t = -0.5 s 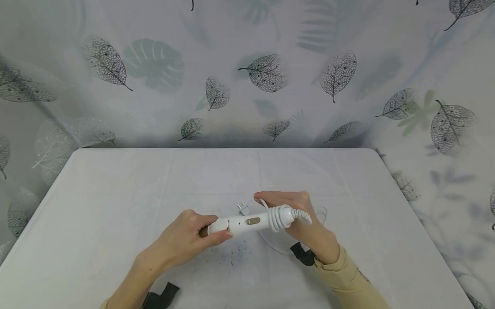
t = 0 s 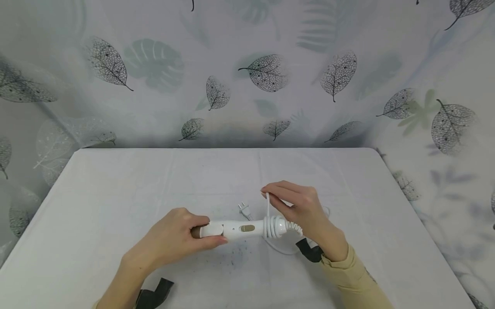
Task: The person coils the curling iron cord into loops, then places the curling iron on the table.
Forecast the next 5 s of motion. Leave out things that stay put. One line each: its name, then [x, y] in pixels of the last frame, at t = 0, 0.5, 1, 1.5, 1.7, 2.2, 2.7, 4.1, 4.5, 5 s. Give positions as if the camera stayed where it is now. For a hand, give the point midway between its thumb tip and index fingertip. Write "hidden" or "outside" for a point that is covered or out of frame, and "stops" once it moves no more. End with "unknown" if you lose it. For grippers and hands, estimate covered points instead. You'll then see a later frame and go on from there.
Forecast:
white curling iron with cord: [241, 229] [241, 234] [247, 239] [245, 230] [243, 227] [236, 215] [231, 201] [221, 182] [221, 182] [232, 189]
left hand: [211, 242] [215, 247] [220, 251] [219, 244] [218, 243] [216, 233] [212, 223] [203, 209] [203, 210] [212, 216]

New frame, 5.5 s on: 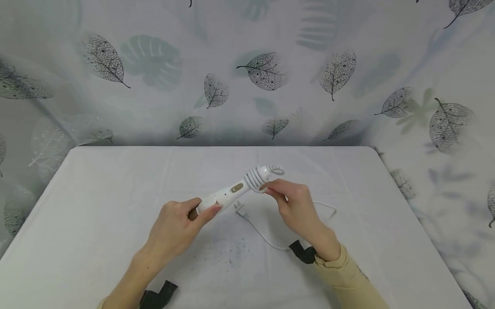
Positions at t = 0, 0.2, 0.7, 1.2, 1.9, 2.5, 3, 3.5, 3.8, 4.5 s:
white curling iron with cord: [232, 191] [236, 199] [245, 217] [248, 230] [246, 230] [242, 224] [233, 211] [229, 202] [226, 195] [218, 187]
left hand: [211, 216] [211, 222] [217, 235] [217, 243] [218, 244] [217, 239] [211, 230] [208, 223] [204, 219] [197, 210]

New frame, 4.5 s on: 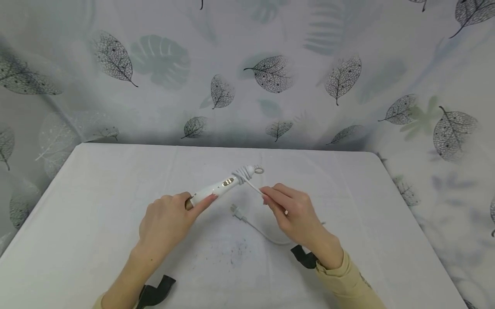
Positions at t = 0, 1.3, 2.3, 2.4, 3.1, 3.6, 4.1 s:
white curling iron with cord: [223, 186] [221, 182] [236, 194] [237, 196] [244, 204] [246, 209] [250, 219]
left hand: [201, 209] [202, 205] [216, 216] [217, 217] [219, 224] [219, 228] [223, 234]
right hand: [264, 197] [258, 203] [259, 209] [260, 208] [271, 201] [270, 202] [264, 203]

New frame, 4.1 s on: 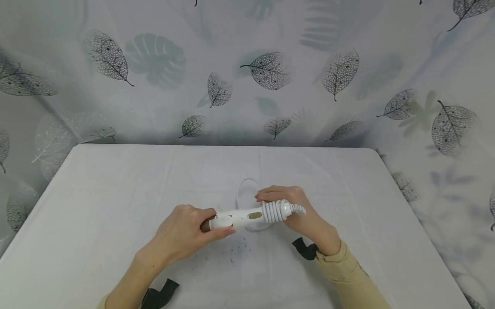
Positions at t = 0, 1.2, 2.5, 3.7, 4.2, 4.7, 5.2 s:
white curling iron with cord: [248, 217] [246, 232] [234, 203] [227, 191] [227, 189] [230, 189] [220, 180]
left hand: [221, 233] [219, 244] [214, 225] [207, 214] [208, 213] [210, 214] [201, 207]
right hand: [263, 201] [265, 206] [260, 203] [257, 209] [253, 213] [257, 205] [253, 204]

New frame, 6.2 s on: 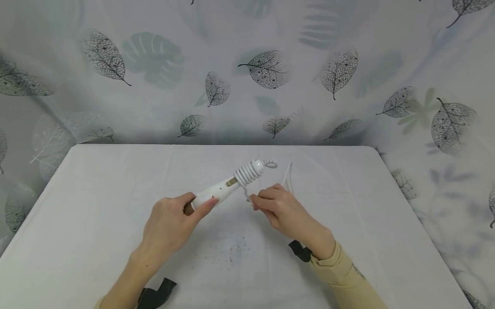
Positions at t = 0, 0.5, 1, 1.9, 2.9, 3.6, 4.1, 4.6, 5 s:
white curling iron with cord: [226, 187] [232, 195] [245, 222] [247, 232] [243, 225] [234, 213] [228, 198] [224, 191] [221, 186]
left hand: [208, 211] [208, 218] [217, 237] [219, 244] [220, 240] [213, 232] [207, 219] [203, 213] [200, 210]
right hand: [256, 205] [262, 199] [262, 199] [268, 195] [265, 197] [255, 209] [254, 205] [256, 201] [257, 199]

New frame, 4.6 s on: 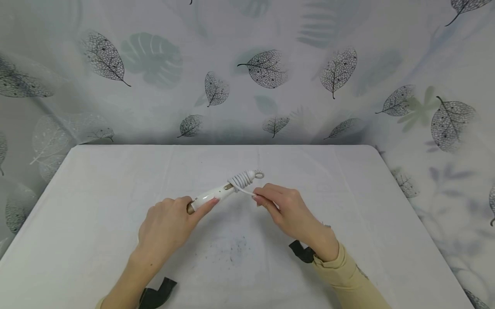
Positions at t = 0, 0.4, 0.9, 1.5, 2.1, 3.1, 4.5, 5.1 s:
white curling iron with cord: [224, 191] [220, 185] [220, 183] [228, 188] [242, 210] [250, 232] [244, 226] [235, 213]
left hand: [203, 213] [200, 210] [201, 208] [208, 212] [217, 228] [222, 244] [223, 241] [217, 231]

